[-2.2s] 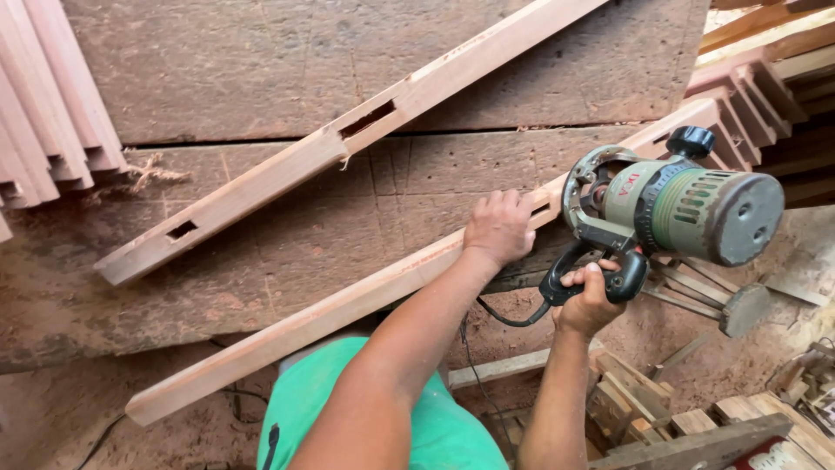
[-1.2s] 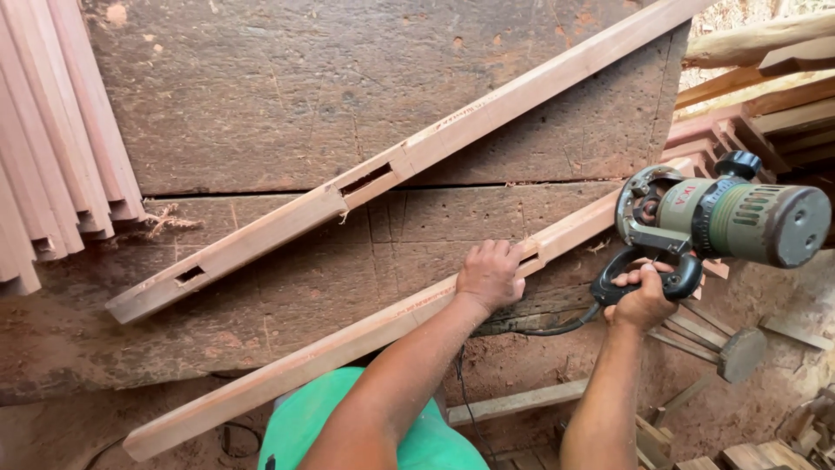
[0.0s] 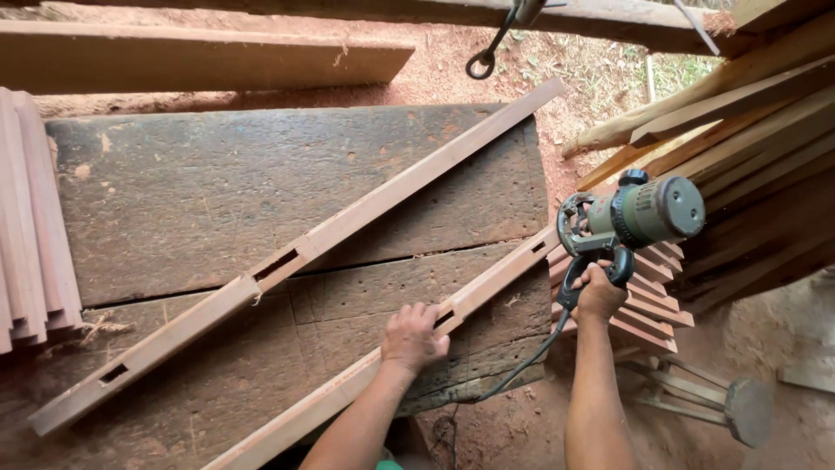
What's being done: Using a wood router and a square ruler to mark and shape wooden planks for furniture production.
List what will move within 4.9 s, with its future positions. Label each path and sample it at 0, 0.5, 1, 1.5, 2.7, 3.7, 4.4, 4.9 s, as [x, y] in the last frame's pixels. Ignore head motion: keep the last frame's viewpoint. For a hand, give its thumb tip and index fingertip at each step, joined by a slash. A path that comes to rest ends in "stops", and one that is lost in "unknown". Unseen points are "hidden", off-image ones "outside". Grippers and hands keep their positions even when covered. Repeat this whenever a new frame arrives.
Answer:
green electric wood router: [626, 219] [585, 293] [556, 342] [562, 359] [567, 359] [564, 350] [537, 350] [526, 344]
long wooden plank with narrow slots: [378, 363] [369, 360] [348, 317] [332, 331] [362, 363] [366, 371] [366, 367] [361, 371]
left hand: [447, 341]/[436, 315] [436, 331]/[429, 302] [397, 303]/[386, 283] [271, 403]/[245, 375] [368, 369]/[373, 332] [446, 318]/[441, 312] [435, 315]/[438, 304] [435, 319]/[436, 310]
right hand: [590, 270]/[601, 263] [565, 354]/[572, 346] [550, 418]/[549, 403] [548, 425]/[548, 412] [549, 421]/[550, 408] [539, 424]/[547, 411] [507, 425]/[517, 409] [494, 416]/[503, 402]

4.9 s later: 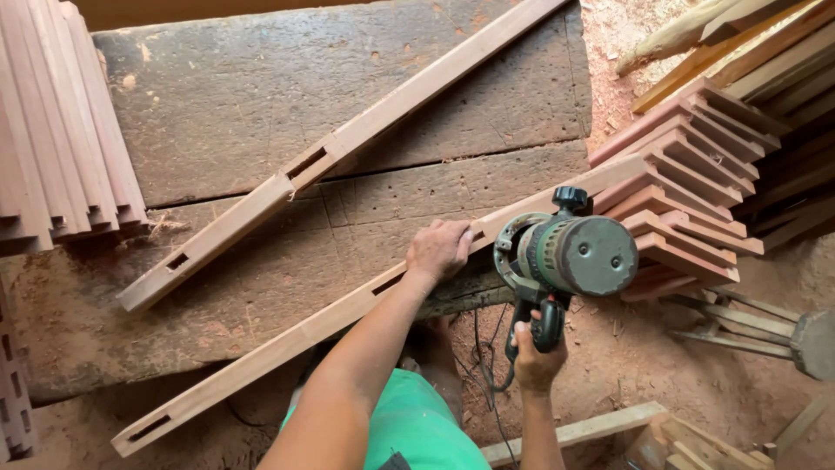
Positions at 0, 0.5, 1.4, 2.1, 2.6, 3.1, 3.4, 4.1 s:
green electric wood router: [561, 257] [550, 252] [536, 247] [527, 245] [523, 245] [531, 238] [548, 229] [602, 202]
long wooden plank with narrow slots: [391, 279] [392, 282] [404, 285] [401, 283] [399, 283] [393, 288] [395, 296] [395, 297]
left hand: [466, 231]/[467, 223] [479, 251]/[465, 224] [475, 238]/[467, 224] [468, 237]/[462, 223] [464, 236]/[458, 226] [460, 241]/[455, 228] [466, 263]/[460, 234] [471, 267]/[464, 238]
right hand: [522, 326]/[533, 313] [503, 310]/[511, 305] [485, 310]/[497, 301] [475, 306]/[488, 298] [468, 307]/[481, 297] [477, 296]/[489, 289] [496, 287]/[509, 281] [545, 258]/[557, 252]

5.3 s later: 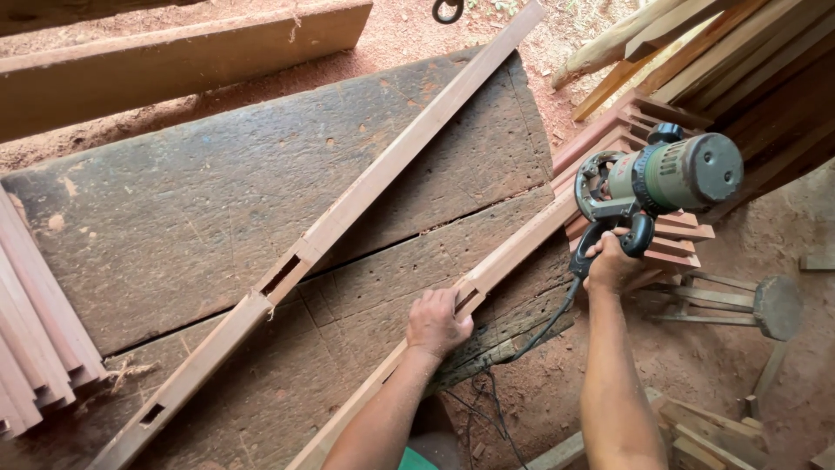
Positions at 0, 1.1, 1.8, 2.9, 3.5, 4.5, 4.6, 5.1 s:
green electric wood router: [650, 183] [564, 329] [557, 337] [548, 331] [563, 330] [512, 344] [509, 342] [504, 339]
long wooden plank with narrow slots: [398, 363] [388, 360] [380, 346] [479, 232] [513, 175] [527, 170] [522, 182] [503, 190]
left hand: [468, 318]/[455, 290] [452, 311]/[443, 286] [300, 467]/[276, 441] [338, 430]/[326, 411] [412, 408]/[389, 378] [420, 411]/[412, 395] [420, 435]/[414, 384] [408, 452]/[421, 377]
right hand: [605, 234]/[615, 228] [551, 399]/[551, 392] [543, 407]/[544, 395] [530, 399]/[532, 386] [536, 401]/[539, 389] [485, 422]/[493, 407] [483, 415]/[492, 402] [478, 407]/[484, 401]

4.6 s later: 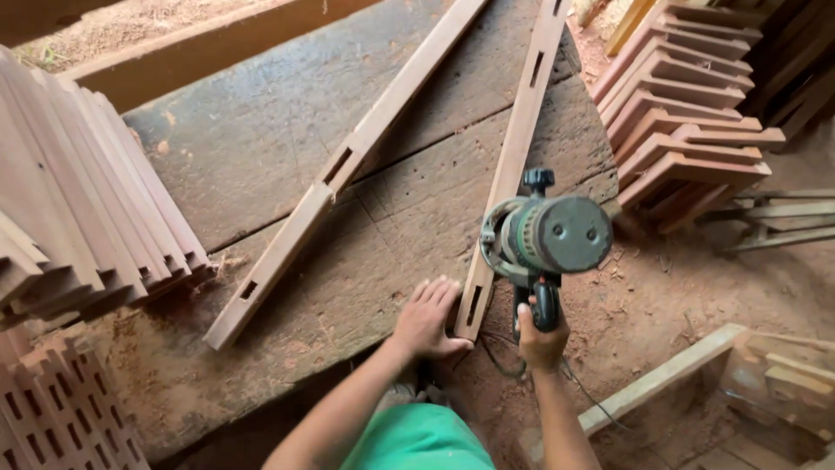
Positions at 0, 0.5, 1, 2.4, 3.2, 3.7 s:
green electric wood router: [541, 239] [536, 235] [534, 238] [517, 296] [529, 272] [532, 214]
long wooden plank with narrow slots: [535, 76] [520, 93] [508, 133] [489, 206] [500, 179] [507, 128]
left hand: [464, 328]/[454, 282] [456, 350]/[462, 283] [466, 345]/[463, 285] [449, 307]/[456, 285] [456, 313]/[457, 281] [468, 329]/[460, 275]
right hand: [522, 308]/[530, 297] [517, 302]/[522, 295] [502, 308]/[508, 302] [471, 365]/[478, 353] [480, 340]/[488, 330] [499, 287]/[504, 278]

